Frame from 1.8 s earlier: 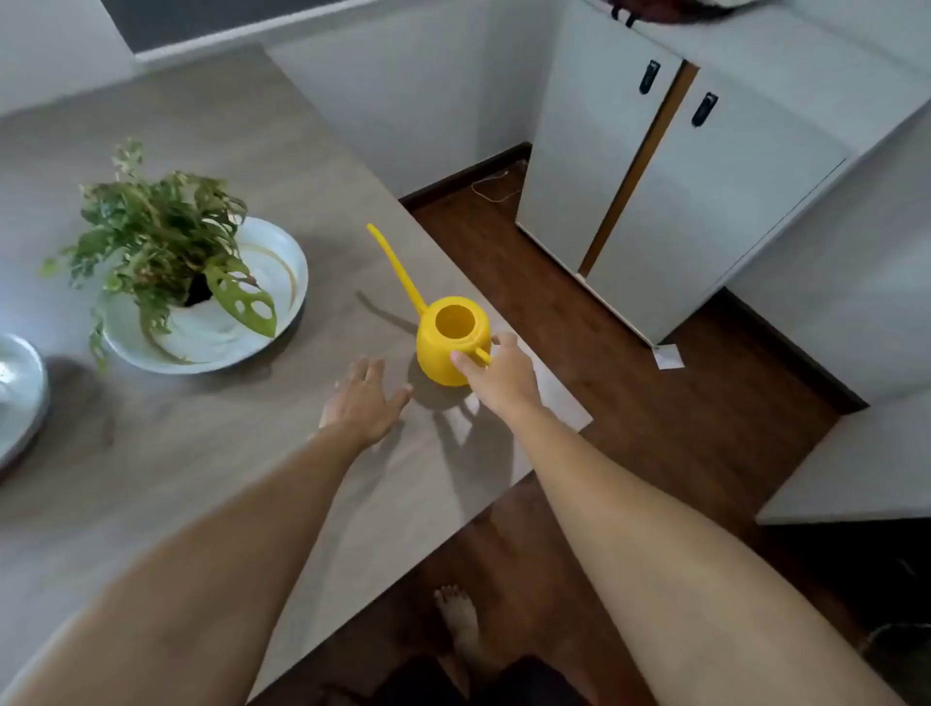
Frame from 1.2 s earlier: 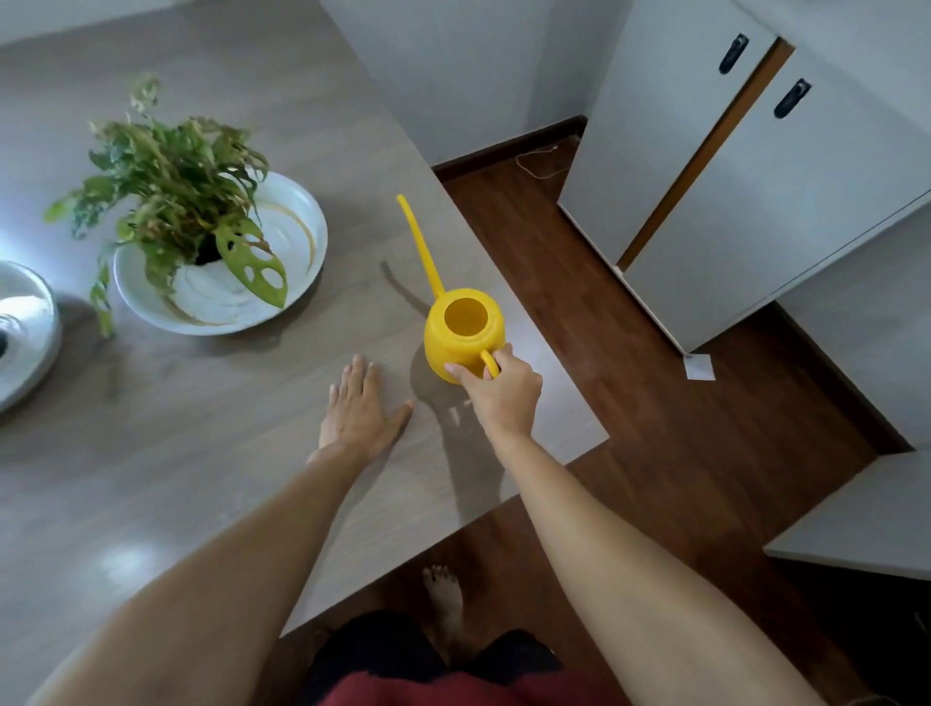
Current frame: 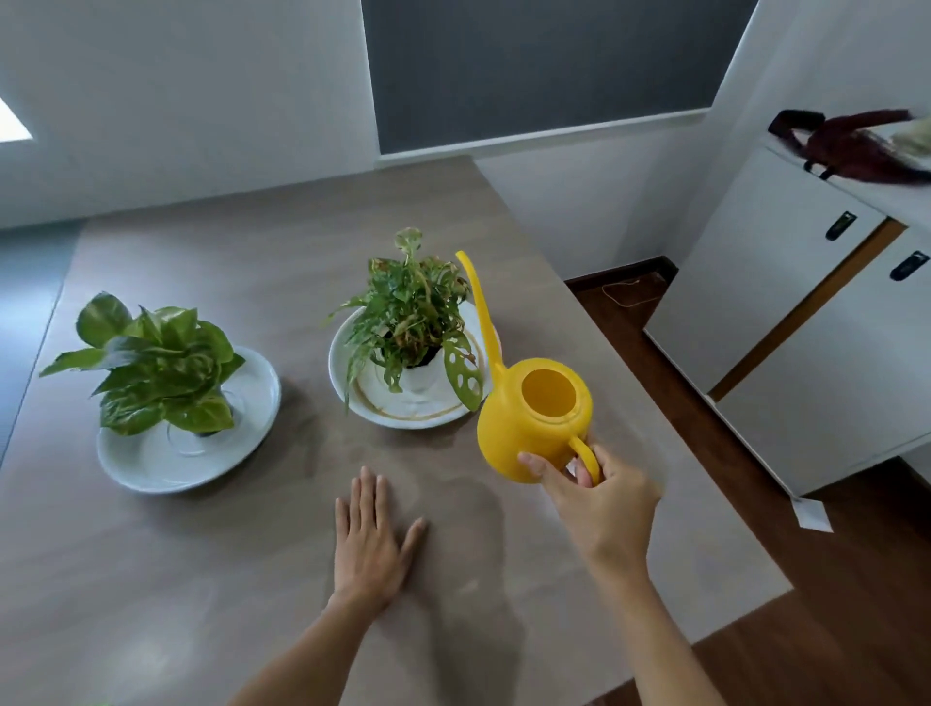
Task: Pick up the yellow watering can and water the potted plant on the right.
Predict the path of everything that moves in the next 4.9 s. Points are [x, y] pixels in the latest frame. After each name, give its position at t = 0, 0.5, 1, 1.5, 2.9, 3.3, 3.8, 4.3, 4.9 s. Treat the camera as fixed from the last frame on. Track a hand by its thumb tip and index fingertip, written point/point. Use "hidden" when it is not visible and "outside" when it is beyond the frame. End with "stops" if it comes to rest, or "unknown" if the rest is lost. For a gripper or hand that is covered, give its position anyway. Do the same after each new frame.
yellow watering can: [534, 418] [509, 431] [498, 442] [491, 442] [462, 425] [449, 411] [449, 395] [472, 387] [498, 386]
right hand: [527, 459]/[556, 468] [505, 467]/[539, 482] [489, 477]/[540, 499] [482, 475]/[538, 496] [450, 452]/[519, 474] [437, 436]/[511, 460] [439, 420]/[512, 442] [459, 407]/[530, 429] [486, 403]/[553, 422]

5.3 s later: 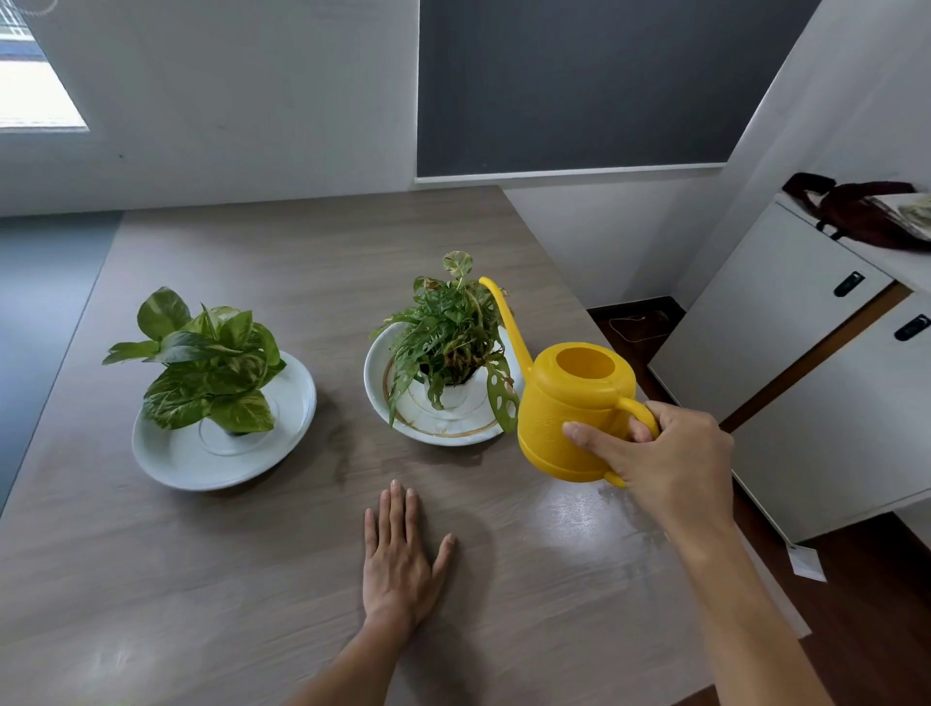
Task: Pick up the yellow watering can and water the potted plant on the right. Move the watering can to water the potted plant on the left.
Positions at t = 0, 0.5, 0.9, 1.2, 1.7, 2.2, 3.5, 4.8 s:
yellow watering can: [576, 410] [575, 403] [569, 395] [564, 393] [557, 393] [550, 395] [555, 409] [376, 446]
left hand: [449, 536]/[408, 491] [450, 535]/[407, 492] [450, 535]/[407, 492] [449, 535]/[407, 492] [449, 535]/[407, 494] [449, 537]/[407, 495] [449, 535]/[407, 491] [297, 578]/[258, 545]
right hand: [566, 426]/[621, 444] [568, 416]/[613, 428] [564, 407]/[613, 426] [555, 405]/[609, 426] [549, 406]/[598, 419] [540, 404]/[599, 429] [547, 422]/[599, 441] [370, 476]/[454, 484]

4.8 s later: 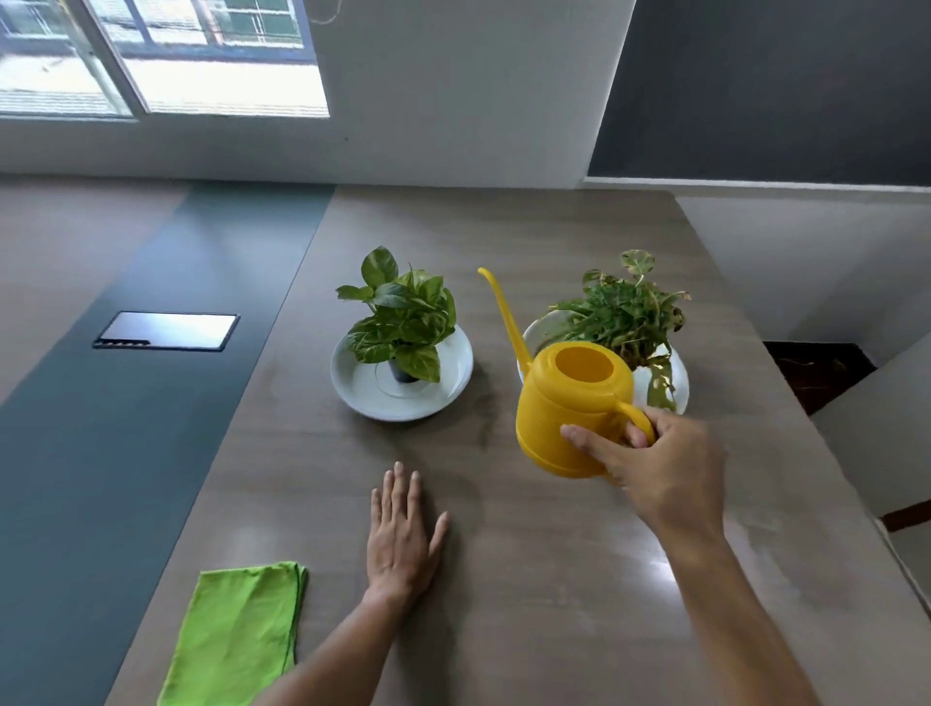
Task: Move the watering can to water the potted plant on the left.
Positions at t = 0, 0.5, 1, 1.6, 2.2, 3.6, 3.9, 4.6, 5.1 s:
yellow watering can: [573, 408] [494, 391] [490, 375] [476, 366] [468, 357] [465, 347] [470, 346] [477, 343] [488, 346]
right hand: [563, 433]/[645, 460] [487, 414]/[556, 428] [485, 393]/[558, 401] [469, 384]/[540, 391] [462, 373]/[528, 382] [457, 359]/[525, 365] [462, 361]/[527, 370] [471, 356]/[539, 363] [481, 358]/[552, 367]

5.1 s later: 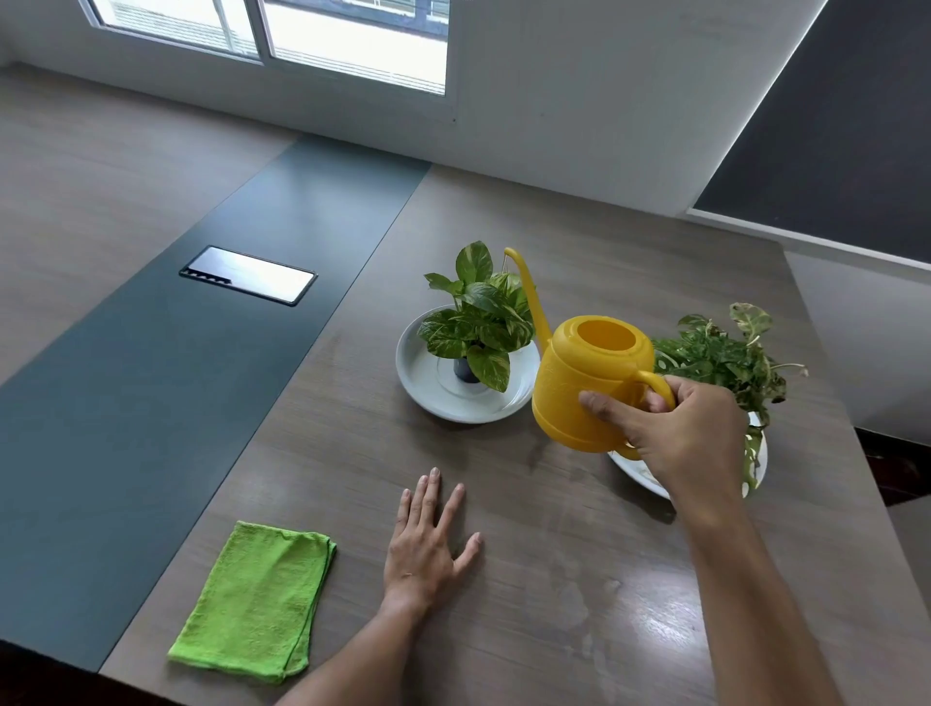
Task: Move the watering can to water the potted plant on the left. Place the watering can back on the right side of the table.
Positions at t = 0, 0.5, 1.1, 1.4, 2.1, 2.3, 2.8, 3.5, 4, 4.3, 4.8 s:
yellow watering can: [594, 383] [598, 390] [600, 392] [601, 391] [583, 378] [577, 377] [568, 381] [574, 401] [634, 480] [701, 537] outside
left hand: [477, 535]/[458, 486] [478, 534]/[458, 487] [477, 535]/[458, 488] [478, 534]/[458, 483] [478, 533]/[458, 485] [478, 532]/[457, 483] [477, 532]/[457, 484] [478, 536]/[458, 487] [479, 533]/[458, 486] [514, 539]/[483, 489] outside/[703, 637]
right hand: [582, 394]/[663, 425] [588, 402]/[664, 432] [590, 404]/[656, 434] [591, 402]/[657, 431] [569, 391]/[647, 417] [564, 387]/[634, 414] [555, 392]/[632, 419] [563, 431]/[638, 467] [632, 533]/[690, 589] [707, 600]/[777, 676] outside

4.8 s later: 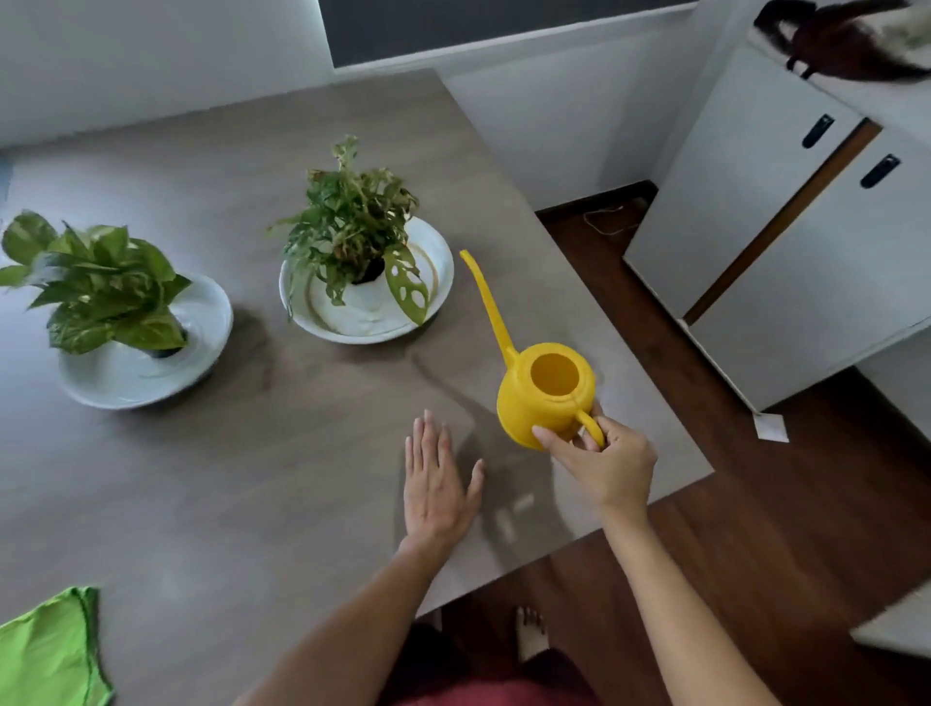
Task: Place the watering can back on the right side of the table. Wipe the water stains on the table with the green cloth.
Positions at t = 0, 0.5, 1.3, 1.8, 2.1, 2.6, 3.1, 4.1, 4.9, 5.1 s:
yellow watering can: [545, 395] [630, 434] stops
folded green cloth: [51, 655] [51, 655] [51, 655] [51, 655] [51, 655] [46, 651] [114, 520] [406, 395] [407, 394] [431, 379]
left hand: [479, 460]/[442, 423] [531, 478]/[484, 443] [492, 469]/[450, 440] [308, 523]/[263, 503] [130, 598]/[96, 578] [79, 621]/[55, 587] [144, 490]/[124, 464] [435, 375]/[405, 351] [333, 397]/[297, 376] [333, 397]/[296, 376]
right hand: [537, 428]/[568, 436] [631, 472]/[685, 494] [566, 427]/[608, 379] [345, 475]/[362, 428] [258, 508]/[277, 462] [266, 514]/[278, 466] [269, 509]/[279, 465] [501, 445]/[505, 428] [369, 393]/[380, 360] [395, 378]/[407, 350]

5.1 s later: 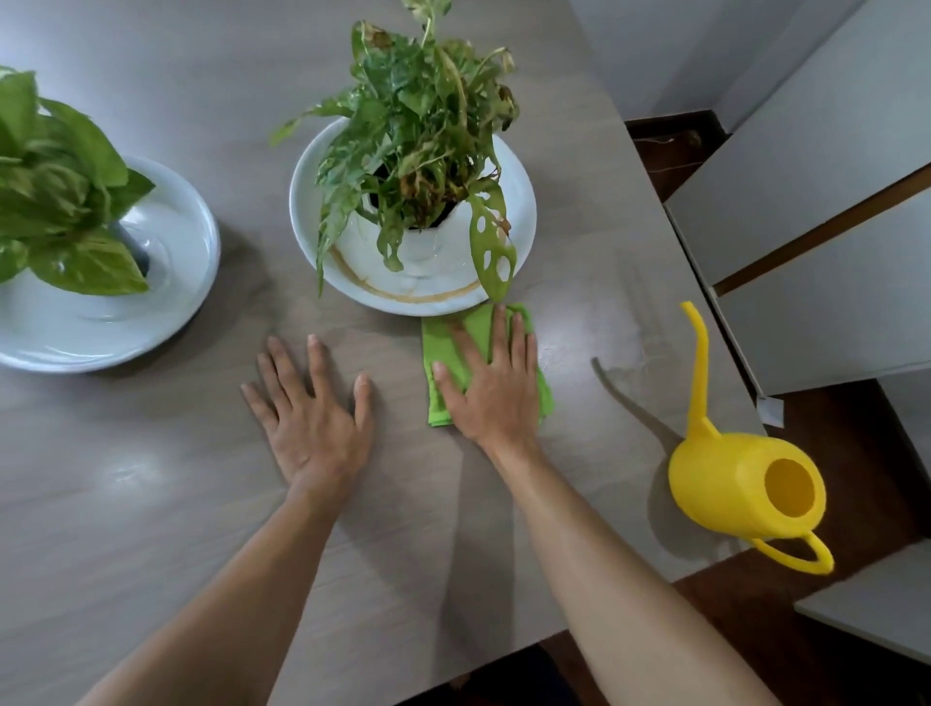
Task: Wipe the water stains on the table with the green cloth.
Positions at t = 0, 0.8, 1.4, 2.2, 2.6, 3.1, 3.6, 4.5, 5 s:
folded green cloth: [484, 365] [614, 368] [608, 406] [514, 394] [620, 305] [581, 424] [594, 454] [433, 423] [425, 403]
left hand: [359, 379]/[308, 344] [360, 378]/[306, 341] [361, 382]/[308, 345] [362, 381]/[309, 344] [361, 382]/[308, 345] [382, 412]/[332, 365] [422, 462]/[367, 416] [276, 519]/[243, 475] [183, 584]/[141, 535]
right hand: [443, 363]/[459, 323] [578, 350]/[616, 324] [572, 389]/[610, 360] [473, 391]/[501, 352] [586, 284]/[626, 268] [535, 424]/[557, 378] [547, 456]/[567, 406] [384, 435]/[411, 380] [377, 410]/[406, 357]

